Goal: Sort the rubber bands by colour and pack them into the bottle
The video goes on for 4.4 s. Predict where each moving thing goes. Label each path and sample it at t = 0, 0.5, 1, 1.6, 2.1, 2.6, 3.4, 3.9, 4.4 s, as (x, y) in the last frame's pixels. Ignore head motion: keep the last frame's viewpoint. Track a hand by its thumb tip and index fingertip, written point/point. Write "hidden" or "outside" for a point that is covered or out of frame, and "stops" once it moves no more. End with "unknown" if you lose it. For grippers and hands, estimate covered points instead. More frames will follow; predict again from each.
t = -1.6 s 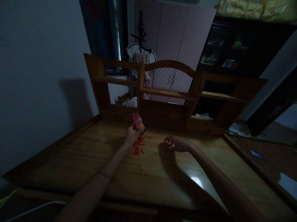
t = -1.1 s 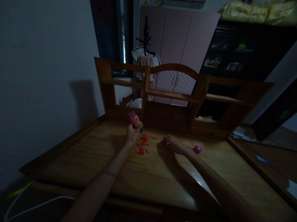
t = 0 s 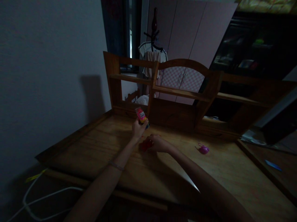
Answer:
clear plastic bottle with pink label: (142, 118) (143, 118) (151, 122) (160, 132) (161, 132) (160, 131) (157, 132) (157, 127) (146, 120)
larger bunch of red rubber bands: (147, 144) (146, 143) (157, 141) (167, 123) (166, 120) (164, 122) hidden hidden hidden
left hand: (148, 120)/(145, 119) (149, 121)/(146, 119) (156, 128)/(153, 124) (160, 139)/(160, 132) (162, 140)/(162, 134) (162, 138)/(161, 133) (160, 136)/(159, 130) (161, 134)/(158, 130) (151, 122)/(147, 121)
right hand: (147, 152)/(146, 144) (144, 150)/(142, 146) (157, 142)/(157, 142) (168, 126)/(166, 127) (166, 126)/(163, 121) (166, 122)/(163, 121) (163, 129)/(160, 131) (168, 118)/(165, 118) (158, 134)/(160, 133)

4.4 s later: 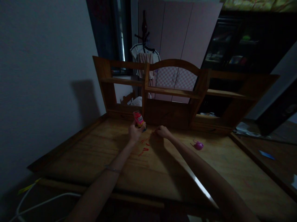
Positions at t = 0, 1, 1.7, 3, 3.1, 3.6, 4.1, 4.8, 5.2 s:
clear plastic bottle with pink label: (140, 121) (115, 115) (117, 117) (126, 118) (126, 118) (131, 119) (139, 121) (152, 131) (152, 131)
smaller bunch of red rubber bands: (145, 149) (145, 149) (148, 153) (148, 154) (149, 153) (145, 153) (147, 155) (157, 124) (155, 122)
left hand: (145, 123)/(142, 122) (122, 116)/(117, 116) (125, 118)/(119, 118) (132, 120)/(128, 119) (133, 120)/(128, 119) (137, 122)/(132, 120) (142, 127)/(140, 123) (151, 138)/(151, 132) (154, 138)/(153, 132)
right hand: (153, 134)/(155, 132) (137, 140)/(135, 142) (146, 157)/(147, 157) (150, 151)/(150, 147) (150, 157)/(148, 147) (147, 156)/(145, 155) (150, 158)/(149, 155) (158, 127)/(157, 127) (157, 124)/(154, 124)

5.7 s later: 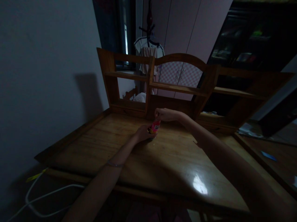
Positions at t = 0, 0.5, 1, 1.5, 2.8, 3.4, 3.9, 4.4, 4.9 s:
clear plastic bottle with pink label: (154, 127) (154, 130) (155, 127) (155, 126) (153, 129) (150, 122) (146, 118) (182, 127) (185, 131)
purple bottle cap with loop: (202, 144) (202, 144) (202, 144) (202, 144) (202, 144) (202, 144) (202, 144) (206, 143) (214, 132)
left hand: (157, 134)/(155, 129) (157, 135)/(156, 129) (157, 134)/(156, 128) (157, 134)/(156, 129) (157, 134)/(156, 128) (153, 126)/(151, 123) (151, 123)/(147, 121) (189, 133)/(184, 133) (191, 137)/(186, 134)
right hand: (158, 119)/(156, 118) (149, 121)/(152, 114) (156, 118)/(156, 120) (162, 117)/(160, 120) (149, 124)/(151, 111) (153, 116)/(152, 115) (193, 99)/(189, 99) (204, 143)/(202, 139) (211, 135)/(209, 128)

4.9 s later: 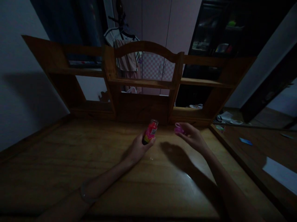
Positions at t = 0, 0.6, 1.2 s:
clear plastic bottle with pink label: (150, 132) (152, 135) (151, 138)
purple bottle cap with loop: (179, 130) (178, 127) (173, 133)
right hand: (178, 133)/(177, 125) (177, 131)/(177, 121) (176, 131)/(172, 132)

